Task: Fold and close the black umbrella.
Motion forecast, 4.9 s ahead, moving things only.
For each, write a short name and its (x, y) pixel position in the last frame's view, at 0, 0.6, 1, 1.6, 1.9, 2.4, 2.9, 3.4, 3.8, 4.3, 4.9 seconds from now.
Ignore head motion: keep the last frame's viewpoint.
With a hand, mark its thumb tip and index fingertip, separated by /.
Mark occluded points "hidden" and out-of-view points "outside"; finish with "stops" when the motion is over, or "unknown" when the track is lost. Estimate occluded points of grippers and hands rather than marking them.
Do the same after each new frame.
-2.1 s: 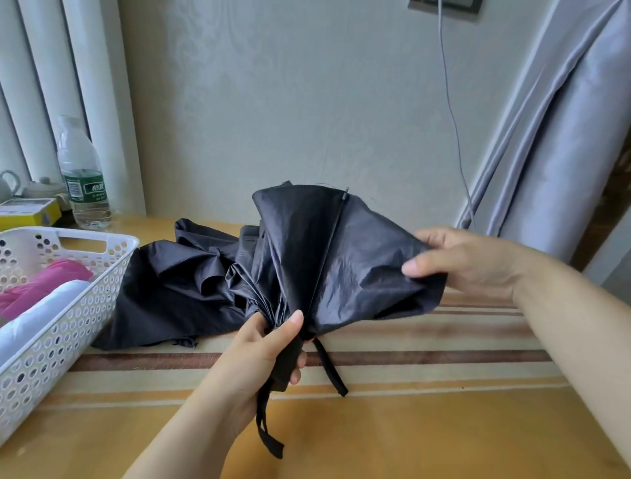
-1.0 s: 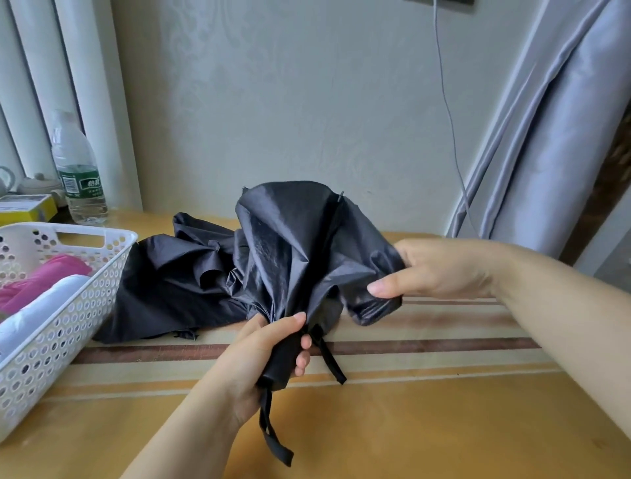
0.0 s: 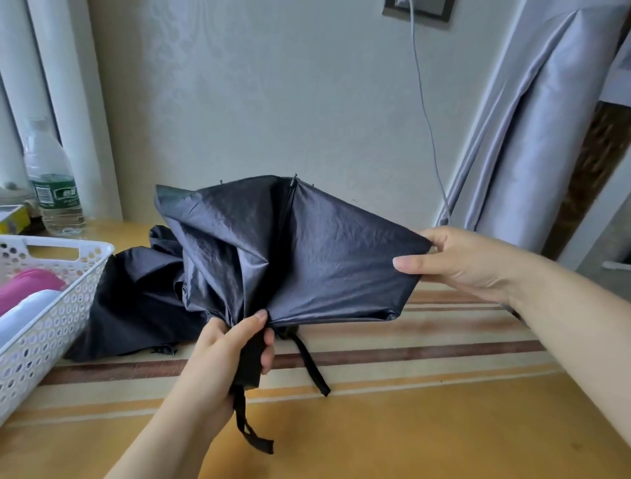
black folding umbrella: (274, 265) (259, 260) (245, 263) (264, 260) (271, 265) (296, 269) (261, 256) (283, 261) (290, 269) (267, 270) (297, 268)
left hand: (273, 312)/(261, 323) (263, 307)/(265, 314) (256, 303)/(255, 309) (294, 310)/(289, 327) (280, 317)/(275, 318) (295, 336)/(287, 348) (273, 320)/(276, 327) (287, 321)/(278, 338) (298, 324)/(296, 334) (294, 325)/(283, 330) (319, 343)/(296, 339)
right hand: (398, 271)/(376, 259) (385, 229)/(381, 259) (349, 265)/(340, 268) (258, 264)/(262, 218) (290, 227)/(299, 188) (327, 176)/(344, 178) (378, 157)/(370, 172) (338, 163)/(364, 188) (356, 174)/(359, 181) (280, 286)/(275, 254) (283, 309)/(293, 292)

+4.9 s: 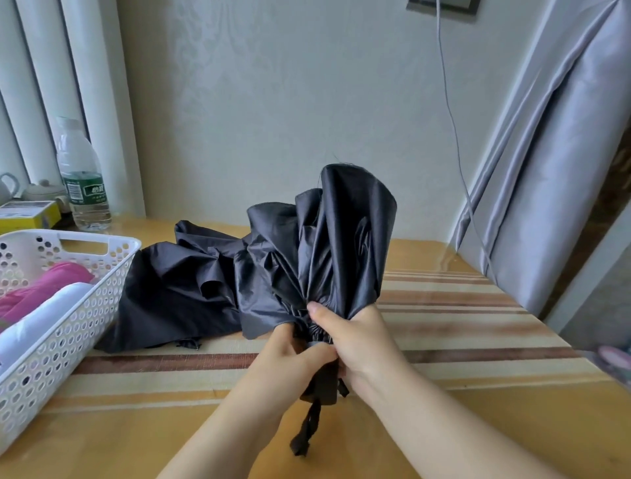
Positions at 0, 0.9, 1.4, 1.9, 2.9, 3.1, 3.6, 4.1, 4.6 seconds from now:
black folding umbrella: (320, 267) (307, 266) (297, 276) (314, 277) (275, 264) (276, 258) (287, 254) (270, 258) (276, 268)
left hand: (344, 342)/(320, 338) (323, 310)/(319, 315) (300, 317)/(305, 317) (310, 318)/(310, 335) (276, 297)/(283, 309) (276, 294)/(287, 312) (294, 294)/(305, 313) (276, 287)/(288, 305) (286, 292)/(299, 307)
right hand: (306, 307)/(316, 291) (360, 234)/(363, 216) (356, 251)/(333, 277) (415, 359)/(371, 359) (367, 259)/(364, 275) (400, 237)/(406, 272) (385, 255)/(378, 272) (397, 252)/(395, 257) (356, 290)/(356, 253)

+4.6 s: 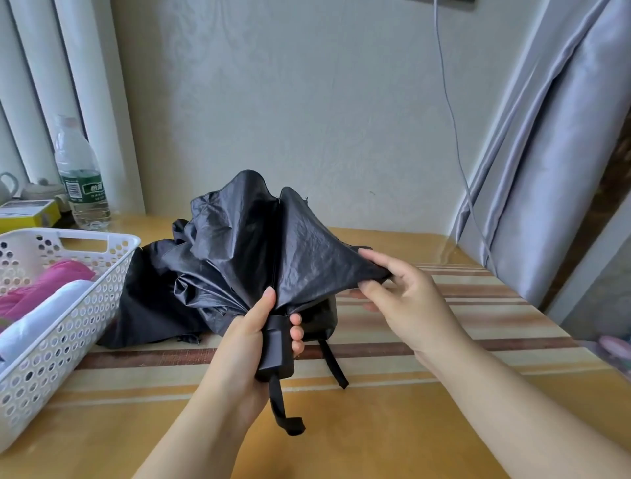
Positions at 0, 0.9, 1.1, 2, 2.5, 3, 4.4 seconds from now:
black folding umbrella: (273, 262) (278, 260) (278, 257) (302, 252) (322, 259) (316, 254) (315, 256)
left hand: (283, 285)/(297, 300) (286, 290)/(293, 303) (291, 294)/(296, 304) (305, 304)/(311, 316) (324, 335)/(325, 327) (325, 330)/(323, 304) (323, 313)/(331, 318)
right hand: (354, 282)/(353, 246) (368, 291)/(360, 265) (365, 263)/(355, 253) (353, 153)/(352, 166) (364, 165)/(367, 169) (360, 157)/(364, 178) (344, 167)/(366, 182)

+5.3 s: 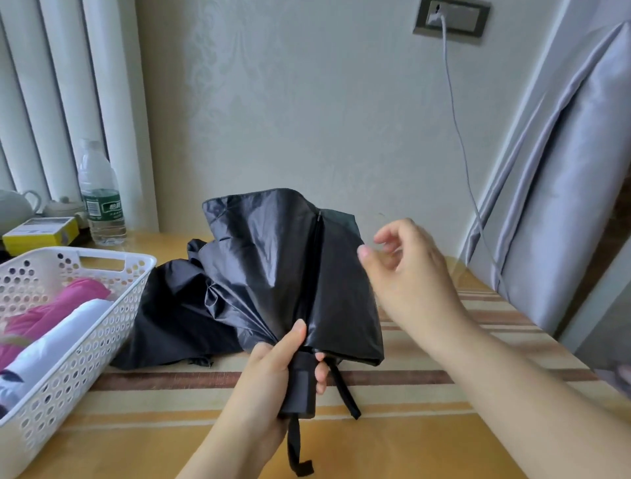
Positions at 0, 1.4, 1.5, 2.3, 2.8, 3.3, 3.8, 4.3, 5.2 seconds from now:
black folding umbrella: (301, 288) (295, 286) (289, 287) (316, 290) (305, 291) (284, 276) (282, 274) (301, 274) (334, 282)
left hand: (316, 321)/(327, 347) (309, 320)/(310, 333) (306, 319)/(307, 332) (311, 331)/(314, 342) (300, 324)/(307, 335) (277, 311)/(288, 313) (281, 311)/(292, 318) (302, 322)/(315, 325) (339, 356)/(343, 369)
right hand: (361, 245)/(375, 237) (383, 271)/(366, 266) (384, 302)/(369, 292) (382, 321)/(370, 302) (397, 368)/(371, 366) (427, 304)/(403, 280) (405, 255)/(398, 283) (387, 200)/(384, 204) (395, 186)/(374, 189)

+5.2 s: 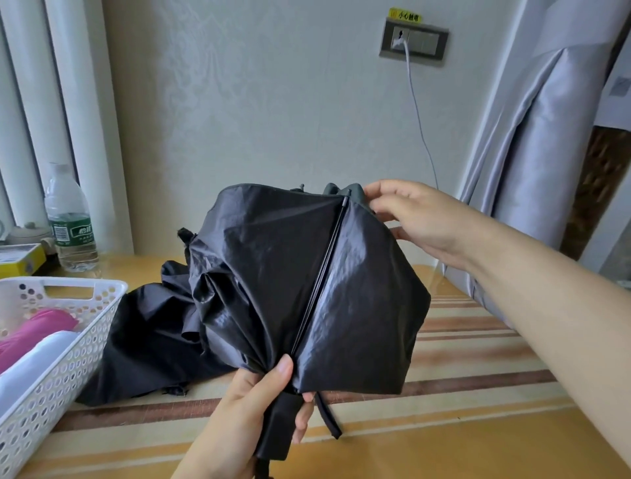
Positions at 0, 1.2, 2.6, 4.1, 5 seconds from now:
black folding umbrella: (306, 301) (297, 301) (304, 301) (275, 324) (279, 305)
left hand: (308, 378)/(316, 389) (314, 355)/(311, 390) (316, 358)/(321, 388) (306, 366)/(297, 393) (286, 337)/(300, 348)
right hand: (363, 204)/(343, 207) (344, 216)/(355, 240) (343, 215)/(360, 217) (313, 280)/(350, 232) (393, 256)/(396, 268)

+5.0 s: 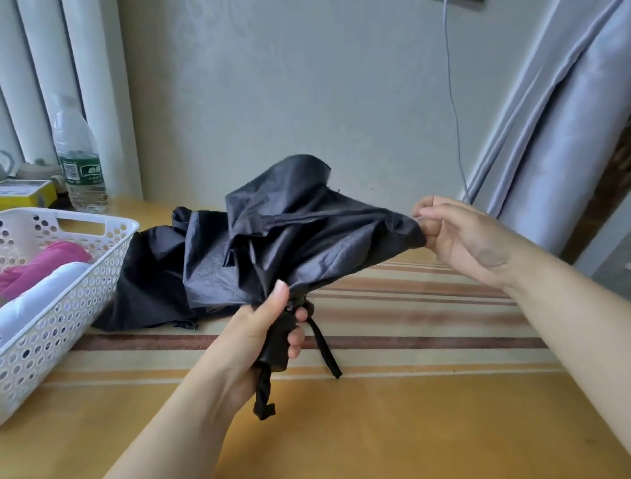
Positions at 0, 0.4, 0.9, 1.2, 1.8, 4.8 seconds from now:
black folding umbrella: (291, 247) (288, 244) (295, 253) (291, 256) (292, 260) (324, 260)
left hand: (298, 275)/(309, 291) (286, 275)/(309, 291) (297, 294)/(310, 309) (293, 293)/(309, 314) (286, 286)/(284, 319) unknown
right hand: (410, 208)/(413, 219) (402, 222)/(375, 222) (372, 281)/(354, 271) (343, 279)/(317, 279) (368, 300)/(353, 302) (379, 166)/(390, 175)

